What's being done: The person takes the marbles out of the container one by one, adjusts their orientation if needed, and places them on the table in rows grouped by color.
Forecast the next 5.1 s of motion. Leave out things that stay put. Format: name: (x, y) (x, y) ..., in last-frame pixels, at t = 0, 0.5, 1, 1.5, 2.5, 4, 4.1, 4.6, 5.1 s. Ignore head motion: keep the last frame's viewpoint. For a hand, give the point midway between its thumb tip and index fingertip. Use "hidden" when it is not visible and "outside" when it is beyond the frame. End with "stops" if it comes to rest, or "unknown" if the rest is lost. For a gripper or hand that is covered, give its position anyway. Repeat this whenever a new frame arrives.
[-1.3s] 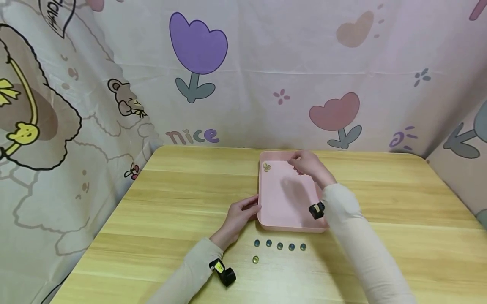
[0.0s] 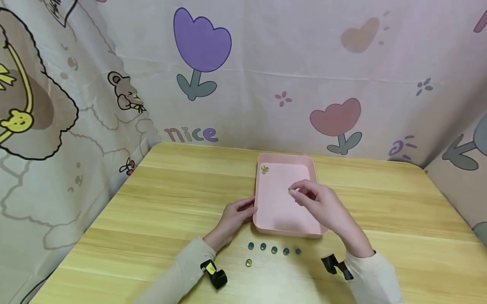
yellow glass marble: (291, 191) (290, 191) (298, 198) (296, 202) (287, 211) (270, 266) (269, 266) (265, 262) (264, 263)
right hand: (288, 194) (284, 196) (292, 202) (291, 206) (281, 215) (264, 272) (263, 272) (257, 268) (255, 268)

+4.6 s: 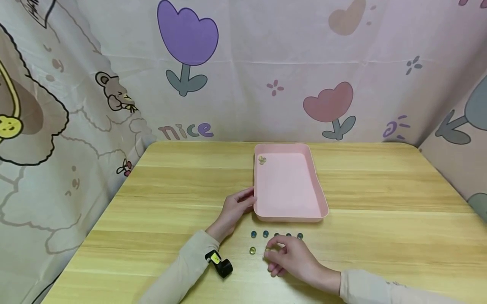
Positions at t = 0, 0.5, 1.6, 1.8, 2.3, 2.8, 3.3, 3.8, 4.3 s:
right hand: (259, 257) (257, 257) (257, 258) (257, 257) (266, 261) (277, 273) (290, 206) (308, 191) (308, 193)

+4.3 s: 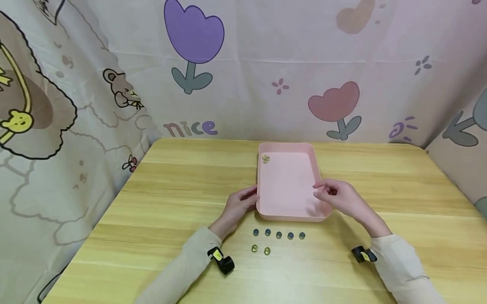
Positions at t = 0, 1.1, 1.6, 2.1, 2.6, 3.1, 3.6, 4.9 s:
yellow glass marble: (268, 158) (268, 158) (268, 158) (268, 158) (268, 158) hidden hidden (283, 151)
right hand: (311, 193) (312, 186) (295, 167) (285, 151) (272, 159) (261, 160) (263, 160) (280, 154)

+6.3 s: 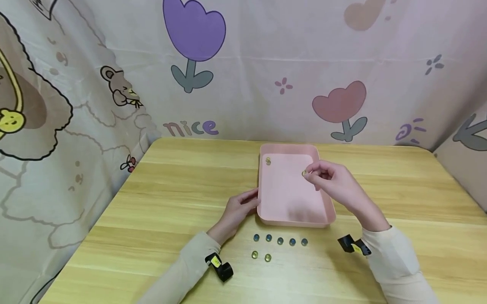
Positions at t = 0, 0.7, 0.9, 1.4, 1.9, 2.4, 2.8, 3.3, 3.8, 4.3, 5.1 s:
yellow glass marble: (304, 173) (301, 183) (298, 187) (295, 196) (290, 204) (299, 215) (303, 218) (302, 225) (297, 241) (289, 257) (284, 259)
right hand: (302, 177) (298, 189) (296, 193) (292, 201) (287, 208) (295, 220) (300, 225) (297, 231) (295, 249) (283, 265) (277, 266)

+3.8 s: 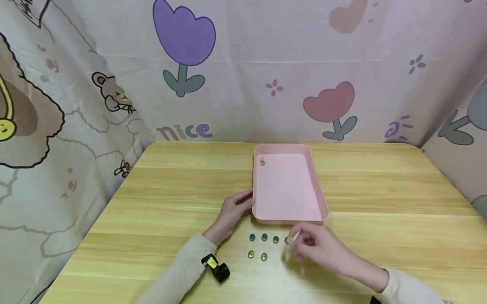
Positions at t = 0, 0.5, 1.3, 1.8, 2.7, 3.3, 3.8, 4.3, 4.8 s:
yellow glass marble: (290, 239) (283, 255) (278, 257) stops
right hand: (288, 247) (278, 263) (272, 265) (270, 264) (270, 266) (273, 266) (283, 268) (287, 243) (285, 209)

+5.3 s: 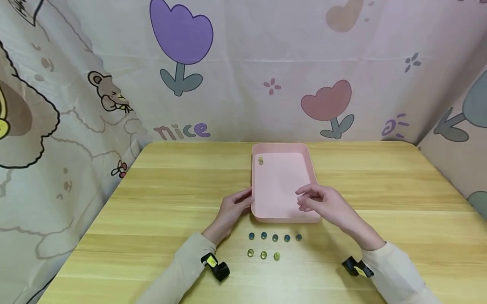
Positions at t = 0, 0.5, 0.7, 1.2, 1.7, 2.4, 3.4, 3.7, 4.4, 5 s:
yellow glass marble: (261, 162) (261, 162) (261, 162) (261, 162) (261, 162) (261, 162) (261, 163) (261, 163) (261, 161) (269, 152)
right hand: (295, 199) (298, 199) (298, 197) (297, 187) (282, 167) (260, 156) (257, 164) (257, 164) (257, 162) (266, 152)

